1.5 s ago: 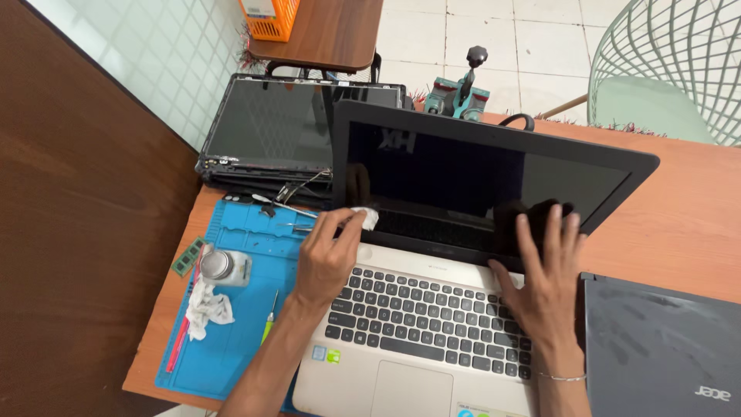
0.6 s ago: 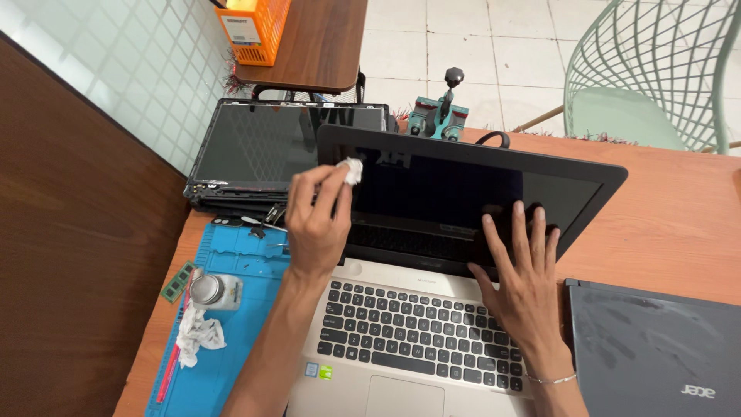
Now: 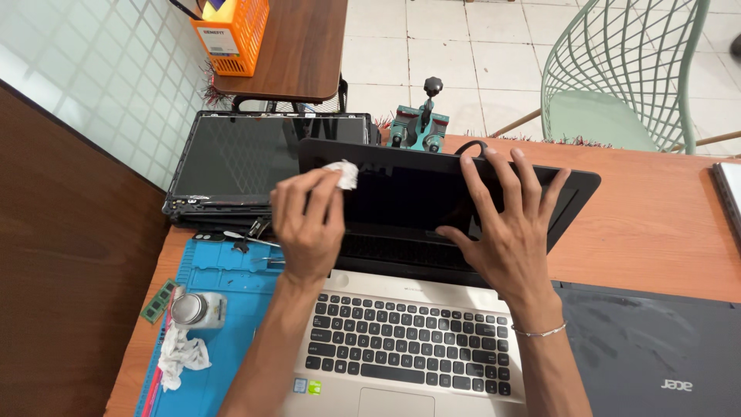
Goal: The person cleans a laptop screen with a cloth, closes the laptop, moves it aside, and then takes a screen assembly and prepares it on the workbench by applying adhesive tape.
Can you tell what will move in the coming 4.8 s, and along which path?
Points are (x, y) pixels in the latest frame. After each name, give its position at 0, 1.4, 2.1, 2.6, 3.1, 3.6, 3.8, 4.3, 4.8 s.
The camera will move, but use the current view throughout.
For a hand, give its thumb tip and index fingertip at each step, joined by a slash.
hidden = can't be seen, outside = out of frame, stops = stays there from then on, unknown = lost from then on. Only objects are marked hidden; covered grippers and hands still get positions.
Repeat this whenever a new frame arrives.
crumpled white cleaning cloth: (344, 175) (429, 199) (415, 182) (421, 192) (409, 165) (398, 160) (343, 145) (337, 153) (420, 179)
left hand: (335, 183)/(335, 173) (416, 211)/(430, 194) (405, 189)/(416, 176) (415, 203)/(419, 190) (398, 174)/(403, 157) (391, 168)/(394, 152) (337, 155)/(337, 140) (331, 163)/(332, 146) (409, 187)/(420, 172)
right hand: (441, 235)/(463, 161) (447, 234)/(477, 160) stops

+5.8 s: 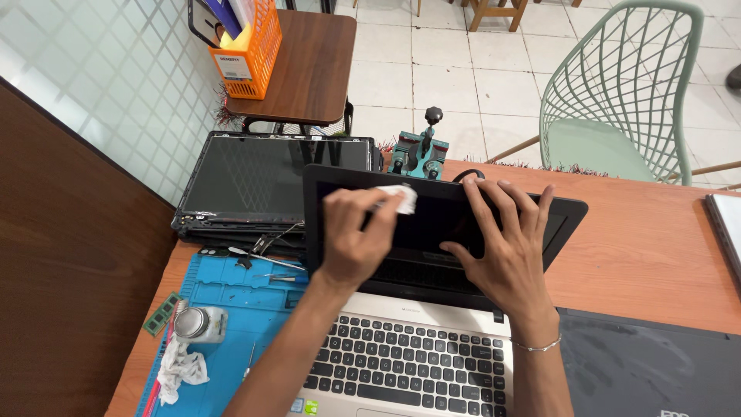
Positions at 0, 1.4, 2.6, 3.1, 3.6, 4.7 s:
crumpled white cleaning cloth: (401, 198) (319, 206) (346, 260) (362, 277) (352, 191) (368, 235)
left hand: (395, 203)/(398, 194) (315, 214)/(319, 200) (333, 267)/(342, 255) (348, 281)/(361, 272) (342, 202)/(348, 188) (348, 242)/(365, 229)

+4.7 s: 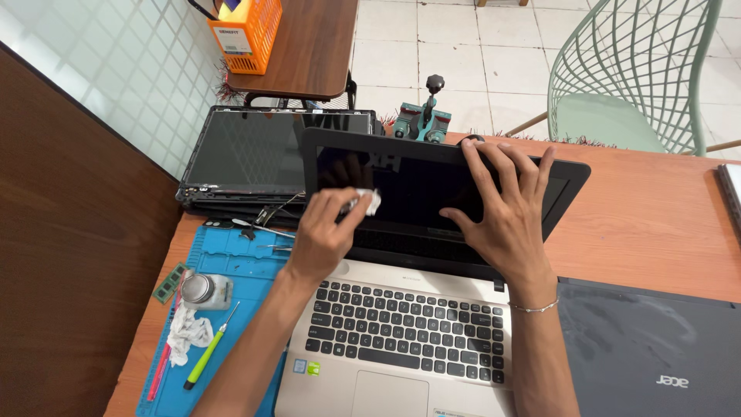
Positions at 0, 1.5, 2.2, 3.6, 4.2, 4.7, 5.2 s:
crumpled white cleaning cloth: (369, 202) (343, 230) (336, 183) (400, 203) (412, 203) (395, 174) (384, 246)
left hand: (349, 209)/(366, 195) (328, 239)/(339, 223) (311, 195)/(331, 175) (390, 208)/(395, 195) (395, 210)/(406, 195) (379, 184)/(390, 169) (365, 252)/(381, 240)

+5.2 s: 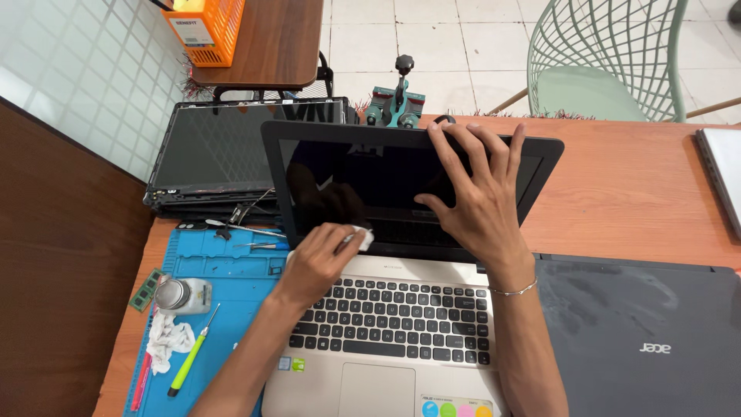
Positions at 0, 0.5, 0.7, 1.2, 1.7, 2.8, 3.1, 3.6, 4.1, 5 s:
crumpled white cleaning cloth: (364, 237) (354, 241) (358, 241) (349, 239) (396, 193) (410, 202) (421, 162) (436, 157) (419, 238) (391, 239)
left hand: (345, 245)/(360, 232) (348, 245)/(353, 234) (346, 246)/(356, 234) (333, 249)/(347, 234) (382, 202)/(390, 186) (399, 209)/(407, 195) (398, 173)/(420, 153) (403, 169)/(431, 148) (380, 247)/(413, 231) (356, 236)/(362, 236)
right hand: (418, 203)/(430, 129) (419, 203)/(431, 126) (419, 202)/(431, 128) (418, 203)/(431, 127) (425, 200)/(434, 126) (470, 186)/(481, 125) (471, 186)/(482, 125) (472, 186)/(484, 124) (470, 189)/(484, 126) (404, 259)/(391, 236)

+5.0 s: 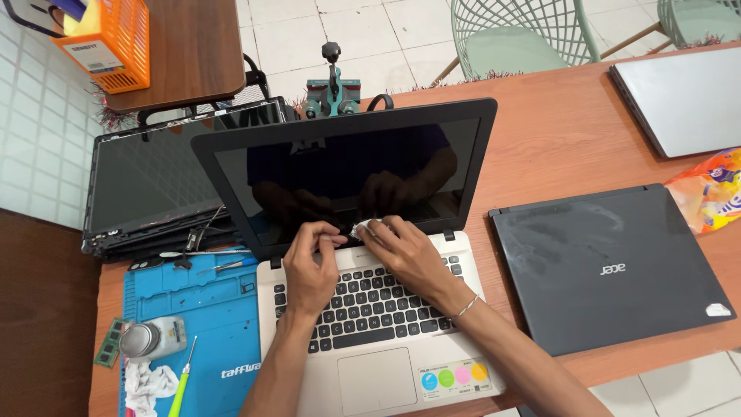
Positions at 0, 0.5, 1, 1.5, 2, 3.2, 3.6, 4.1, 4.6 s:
crumpled white cleaning cloth: (362, 228) (415, 217) (389, 226) (436, 204) (410, 211) (387, 179) (451, 123) (449, 116) (469, 108)
right hand: (379, 245)/(362, 226) (435, 234)/(417, 212) (399, 241)/(388, 223) (443, 217)/(440, 204) (425, 223)/(413, 209) (404, 187)/(392, 168) (454, 132)/(458, 114) (457, 129)/(461, 109) (476, 122)/(482, 101)

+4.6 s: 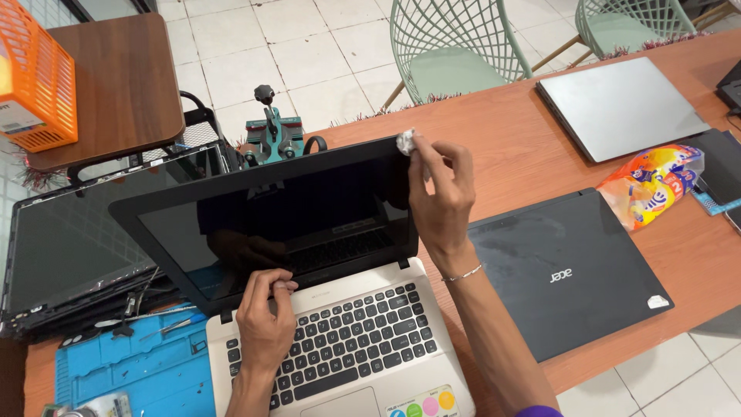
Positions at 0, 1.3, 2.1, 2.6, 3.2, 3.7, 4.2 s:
crumpled white cleaning cloth: (406, 141) (398, 186) (355, 257) (371, 243) (367, 242) (365, 246) (360, 254)
right hand: (416, 153)/(417, 134) (406, 194)/(400, 177) (375, 266)/(359, 252) (378, 254)/(376, 243) (380, 256)/(367, 239) (381, 256)/(366, 241) (377, 257)/(360, 242)

